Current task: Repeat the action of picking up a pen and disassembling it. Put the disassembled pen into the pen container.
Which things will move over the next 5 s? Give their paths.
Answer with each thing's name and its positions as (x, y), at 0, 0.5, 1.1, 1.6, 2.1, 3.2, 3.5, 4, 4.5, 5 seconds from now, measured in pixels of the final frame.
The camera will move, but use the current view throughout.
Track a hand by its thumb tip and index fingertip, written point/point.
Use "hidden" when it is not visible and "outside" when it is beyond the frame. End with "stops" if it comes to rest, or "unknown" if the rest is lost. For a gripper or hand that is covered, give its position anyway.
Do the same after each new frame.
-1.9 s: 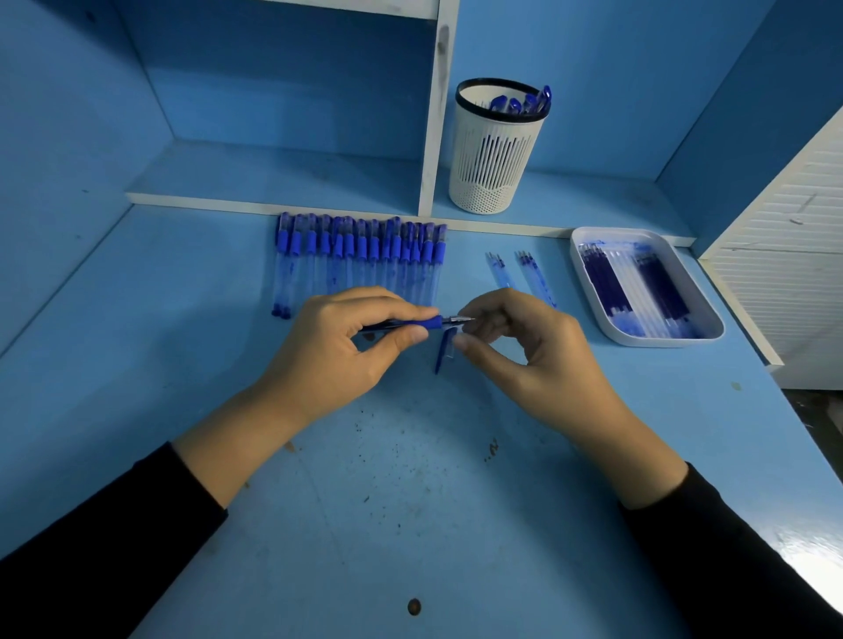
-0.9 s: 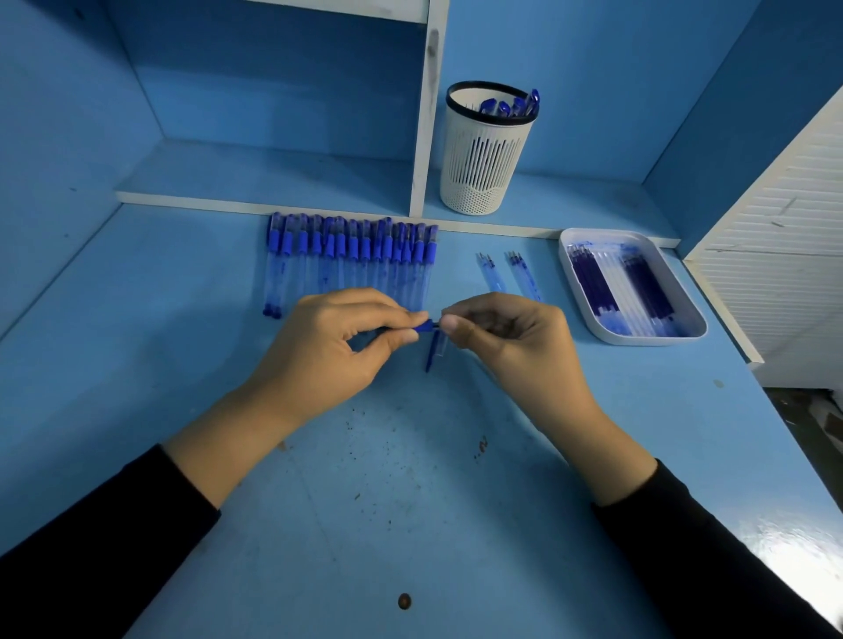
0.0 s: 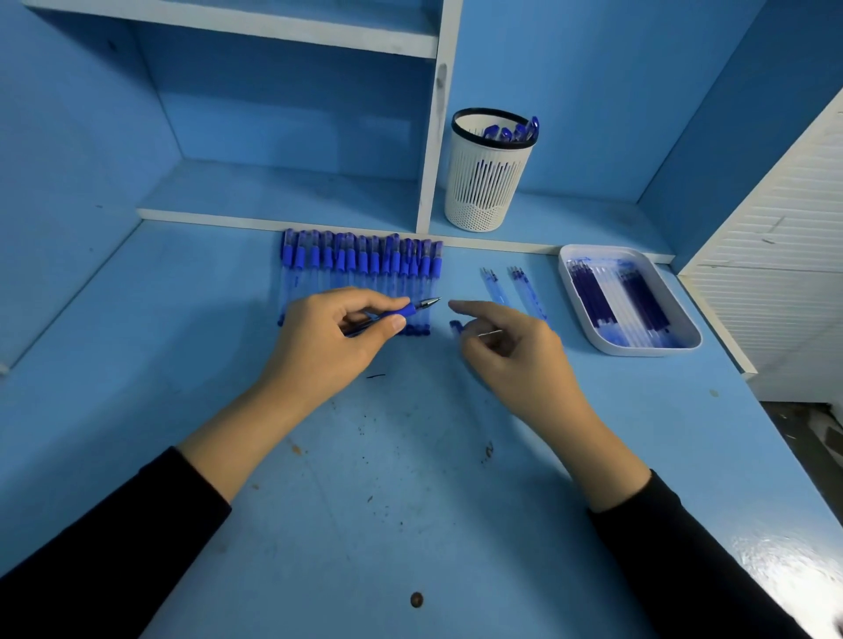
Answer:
blue gel pen: (371, 320) (385, 322) (396, 323) (431, 295) (591, 58) (515, 132) stops
blue pen cap: (458, 329) (485, 293) (451, 303) (488, 275) (650, 23) (521, 121) stops
blue gel pen: (432, 286) (432, 286) (432, 286) (432, 286) (432, 286) (432, 286) (433, 284) (441, 285) (459, 287) (449, 280)
blue pen cap: (437, 250) (437, 250) (437, 250) (437, 250) (437, 250) (437, 250) (438, 249) (447, 251) (457, 254) (428, 229)
left hand: (398, 318)/(408, 303) (410, 324)/(420, 305) (415, 319)/(423, 299) (421, 287)/(429, 266) (406, 274)/(398, 243) (401, 282)/(403, 248) (398, 305)/(404, 268) (401, 303)/(404, 266) (399, 304)/(403, 267) (407, 277)/(404, 241)
right hand: (472, 340)/(450, 315) (493, 298)/(502, 277) (456, 317)/(475, 314) (498, 288)/(511, 265) (659, 43)/(674, 11) (443, 293)/(440, 276) (440, 303)/(431, 289) (439, 302)/(432, 292) (453, 314)/(452, 299) (463, 315)/(459, 294)

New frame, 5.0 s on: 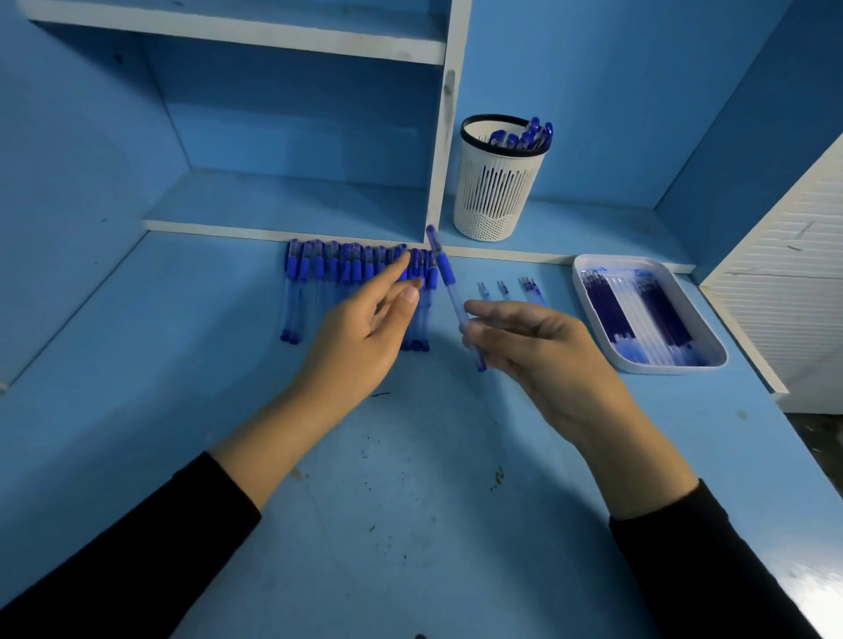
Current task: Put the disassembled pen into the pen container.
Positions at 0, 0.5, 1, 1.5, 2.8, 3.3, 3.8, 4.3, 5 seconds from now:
blue gel pen: (456, 298) (407, 307) (407, 366) (413, 367) (369, 332) (372, 347) (383, 359) stops
blue pen cap: (435, 242) (432, 243) (461, 340) (465, 348) (430, 367) (423, 370) stops
silver pen tip cone: hidden hidden (456, 346) (461, 354) (431, 315) (435, 332) (454, 349) (453, 350) (461, 349)
left hand: (413, 293)/(410, 253) (412, 302)/(413, 260) (431, 369)/(440, 349) (433, 369)/(455, 356) (401, 331)/(400, 296) (406, 349)/(411, 320) (421, 355)/(425, 330) stops
right hand: (471, 333)/(467, 310) (476, 326)/(478, 296) (468, 346)/(476, 336) (475, 357)/(488, 356) (454, 374)/(447, 359) (454, 354)/(451, 337) (444, 363)/(450, 342) (451, 359)/(457, 350) (462, 359)/(463, 344)

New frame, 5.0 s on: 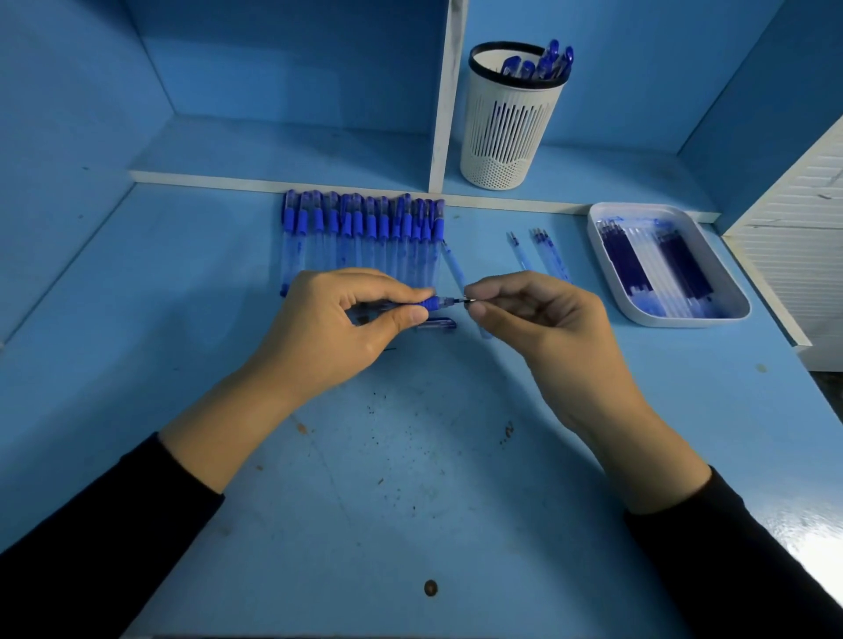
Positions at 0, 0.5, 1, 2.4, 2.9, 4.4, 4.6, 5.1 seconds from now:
blue gel pen: (382, 310) (364, 292) (369, 296) (368, 274) (385, 263) (425, 248) (443, 244) (457, 247)
silver pen tip cone: (470, 300) (456, 341) stops
empty clear pen refill: (454, 302) (440, 280) (443, 284) (533, 209) (510, 275) (522, 238) (543, 277) (543, 277)
empty clear pen refill: (460, 281) (460, 281) (460, 281) (460, 281) (460, 281) (517, 248) (527, 267) (527, 267)
left hand: (422, 308)/(426, 283) (403, 293)/(405, 275) (406, 298)/(409, 281) (402, 264)/(404, 236) (416, 256)/(415, 231) (456, 242)/(457, 220) (476, 240)/(479, 217) (491, 241)/(495, 214)
right hand: (471, 311)/(473, 295) (459, 346)/(456, 337) (459, 346)/(463, 327) (552, 189)/(564, 163) (496, 250)/(490, 238) (512, 282)/(506, 255) (558, 252)/(549, 232) (648, 272)/(639, 259)

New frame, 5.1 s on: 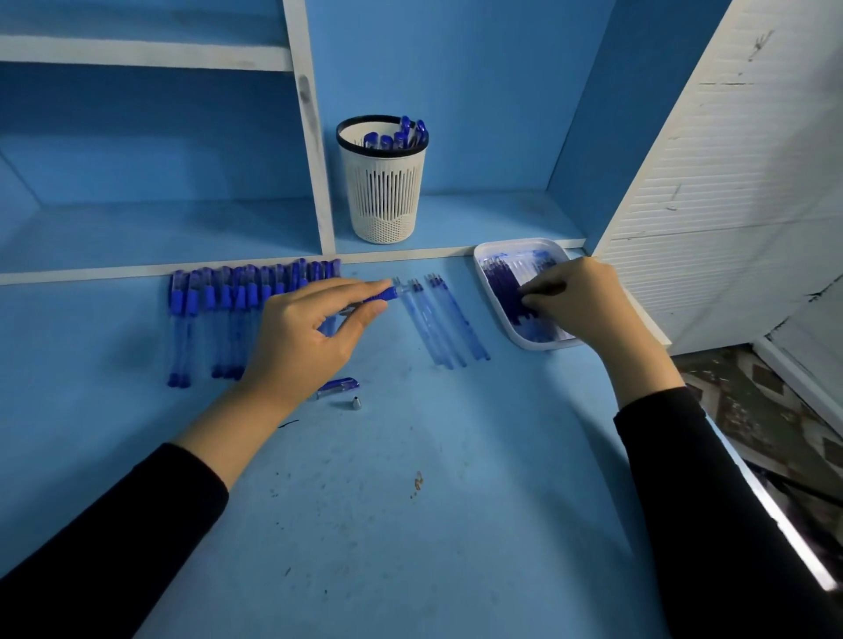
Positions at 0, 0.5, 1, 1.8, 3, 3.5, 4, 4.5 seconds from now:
blue gel pen: (345, 310) (344, 317) (346, 319) (341, 317) (271, 358) (255, 371) (270, 379) (277, 382)
silver pen tip cone: (354, 403) (354, 403) (354, 403) (354, 403) (354, 403) (361, 383) (351, 356) (351, 364)
full blue ink refill: (524, 292) (520, 285) (462, 268) (435, 269) (339, 329) (327, 345) (337, 359) hidden
left hand: (376, 299)/(376, 274) (376, 308)/(374, 283) (378, 310)/(377, 286) (370, 299)/(368, 278) (308, 356)/(305, 323) (298, 367)/(297, 339) (313, 380)/(311, 347) (321, 381)/(321, 352)
right hand: (531, 301)/(522, 290) (541, 297)/(525, 291) (461, 270)/(464, 258) (432, 284)/(431, 278) (389, 348)/(377, 337) (371, 380)/(364, 375) (366, 365)/(360, 351) (351, 378)/(354, 353)

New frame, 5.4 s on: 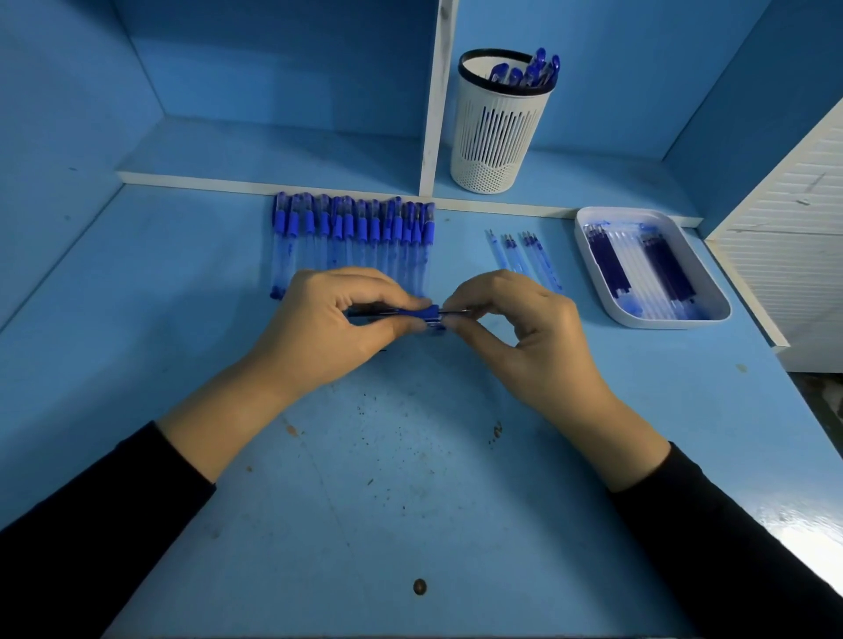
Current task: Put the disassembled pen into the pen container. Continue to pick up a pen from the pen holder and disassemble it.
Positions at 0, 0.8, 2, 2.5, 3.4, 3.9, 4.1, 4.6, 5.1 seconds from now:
blue gel pen: (382, 312) (359, 298) (384, 309) (415, 278) (529, 50) (525, 72) stops
blue pen cap: (432, 327) (409, 324) (445, 311) (481, 266) (550, 12) (528, 61) stops
silver pen tip cone: (450, 312) (424, 289) (444, 307) hidden hidden hidden hidden hidden hidden
blue gel pen: (423, 254) (423, 254) (423, 254) (423, 254) (423, 254) (423, 254) (423, 254) (431, 253) (449, 258)
left hand: (421, 320)/(423, 294) (395, 307)/(400, 282) (412, 320)/(419, 304) (436, 287)/(448, 252) (395, 237)/(392, 203) (392, 231)/(398, 199) (392, 255)/(397, 229) (388, 269)/(394, 230) (387, 266)/(394, 234)
right hand: (448, 316)/(452, 304) (435, 329)/(421, 318) (462, 297)/(447, 301) (486, 269)/(493, 248) (552, 19)/outside (511, 115)/(507, 100) (454, 232)/(454, 216) (436, 272)/(423, 255) (459, 273)/(444, 265)

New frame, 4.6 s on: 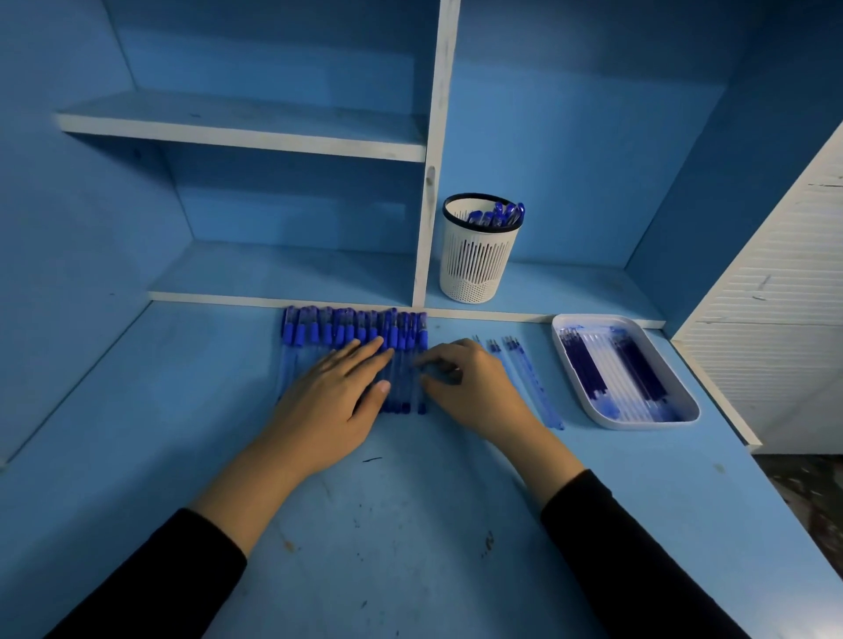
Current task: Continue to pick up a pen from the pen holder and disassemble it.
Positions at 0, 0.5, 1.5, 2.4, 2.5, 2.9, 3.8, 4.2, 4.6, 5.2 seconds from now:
blue gel pen: (423, 362) (439, 366) (415, 387) (400, 441) (399, 441) (412, 439) (371, 415) (376, 427) (375, 426) (380, 432)
blue pen cap: (423, 323) (428, 327) (405, 320) (447, 410) (447, 409) (460, 398) (427, 427) stops
left hand: (384, 381)/(390, 340) (383, 378)/(390, 343) (411, 361)/(402, 327) (429, 433)/(439, 418) (428, 434)/(440, 417) (419, 432)/(440, 393) (403, 412)/(406, 391) (411, 427)/(415, 416) stops
right hand: (428, 378)/(416, 363) (449, 379)/(435, 371) (430, 426)/(427, 396) (461, 412)/(464, 410) (461, 411)/(464, 411) (475, 393)/(481, 392) (446, 428)/(443, 415) (444, 411)/(443, 415) (442, 417)/(445, 410) (437, 425)/(438, 415)

